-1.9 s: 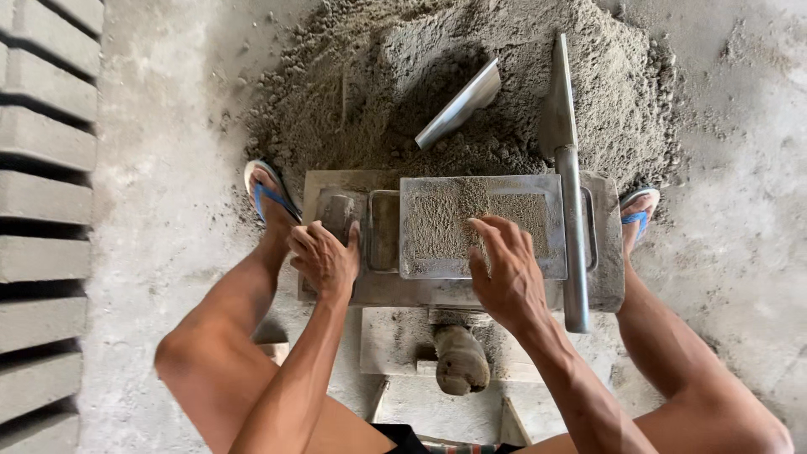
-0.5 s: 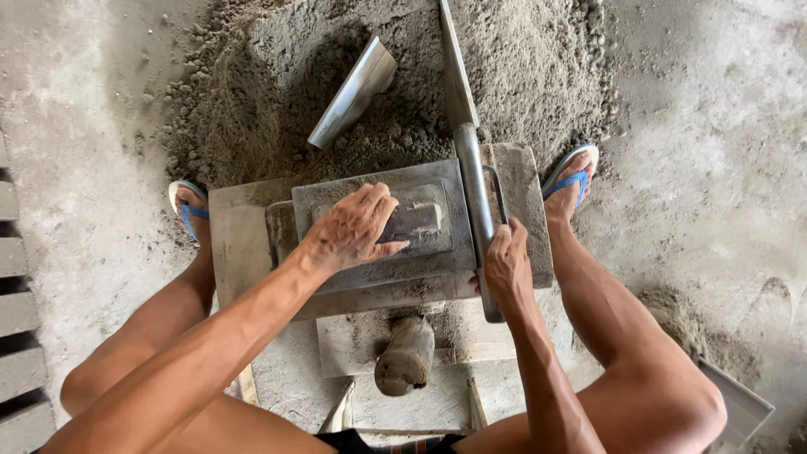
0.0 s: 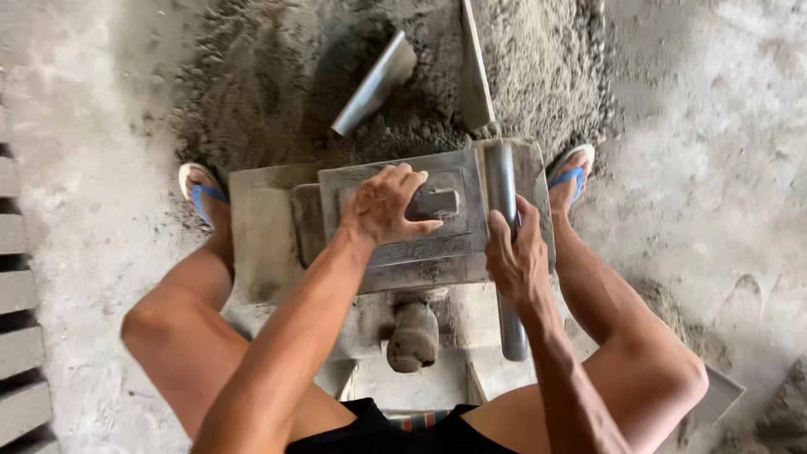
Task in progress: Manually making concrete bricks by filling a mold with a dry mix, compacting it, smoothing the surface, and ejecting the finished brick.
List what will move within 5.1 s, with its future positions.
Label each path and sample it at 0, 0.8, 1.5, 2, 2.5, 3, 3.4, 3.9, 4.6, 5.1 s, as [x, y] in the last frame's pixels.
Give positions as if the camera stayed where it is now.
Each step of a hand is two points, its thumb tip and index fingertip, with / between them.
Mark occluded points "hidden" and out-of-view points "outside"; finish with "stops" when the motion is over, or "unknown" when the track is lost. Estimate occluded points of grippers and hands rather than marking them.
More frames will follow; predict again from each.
metal press lid with raised handle: [406, 211] [405, 216] [404, 226] [406, 223] [406, 220] [408, 225] [410, 231] [405, 237] [396, 239] [434, 388]
steel pipe: [508, 250] [420, 280] [419, 275] [427, 261] [426, 274] [460, 281] [539, 220] [506, 207] stops
metal brick mold with side handles: [401, 214] [401, 214] [401, 214] [401, 214] [401, 214] [401, 214] [411, 234] [408, 238] [401, 238] [434, 381]
left hand: [439, 235]/[424, 183] [390, 267]/[369, 202] [389, 268]/[368, 204] [388, 268]/[369, 206] [387, 269]/[369, 206] [383, 253]/[358, 200] [308, 204]/[313, 222] [303, 217]/[314, 234] [332, 163]/[325, 187] [325, 349]/[333, 370]
right hand: [495, 237]/[502, 226] [404, 240]/[411, 260] [407, 232]/[413, 254] [412, 230]/[415, 261] [405, 239]/[409, 269] [449, 235]/[442, 269] [522, 216]/[539, 219] [484, 191]/[481, 190] [506, 236]/[496, 236] [545, 319]/[531, 330]

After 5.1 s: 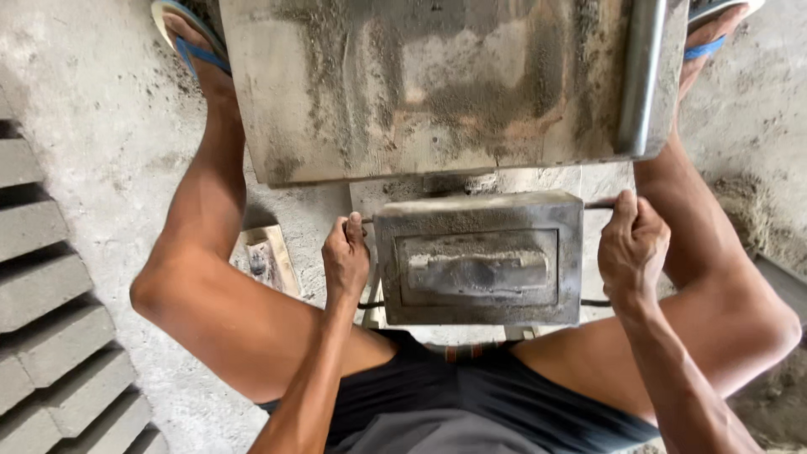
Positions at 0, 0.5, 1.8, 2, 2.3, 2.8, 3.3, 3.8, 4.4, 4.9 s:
metal press lid with raised handle: [477, 267] [492, 307] [387, 180] [288, 107] [272, 92] [274, 86] [274, 86] [274, 86] hidden hidden
metal brick mold with side handles: [479, 261] [476, 218] [454, 202] [454, 202] [454, 202] [454, 202] [454, 202] [454, 202] hidden hidden
fresh concrete brick: hidden [476, 248] [476, 248] [476, 248] [476, 248] [476, 248] [472, 255] [338, 88] hidden hidden
left hand: [353, 219]/[362, 243] [389, 199]/[391, 217] [419, 222]/[380, 178] [311, 107]/[267, 104] [280, 72]/[240, 77] [374, 162]/[383, 144] [372, 208]/[405, 218] [80, 65]/[228, 59] unknown
right hand: [630, 198]/[605, 211] [573, 197]/[561, 208] [436, 213]/[413, 155] [346, 133]/[315, 97] [349, 140]/[308, 123] [502, 134]/[490, 112] [531, 209]/[521, 220] outside/[467, 11] unknown

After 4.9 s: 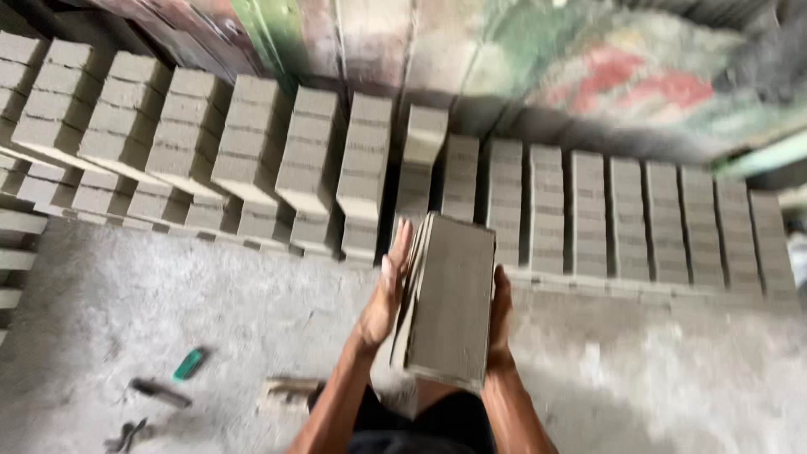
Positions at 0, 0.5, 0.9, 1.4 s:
fresh concrete brick: [450, 300] [450, 139] [430, 167] [428, 157]
left hand: [388, 255]/[413, 222] [413, 143]/[420, 120] [405, 159]/[407, 150] [408, 153]/[405, 156]
right hand: [504, 267]/[460, 259] [484, 169]/[483, 141] [457, 177]/[452, 173] [446, 151]/[435, 158]

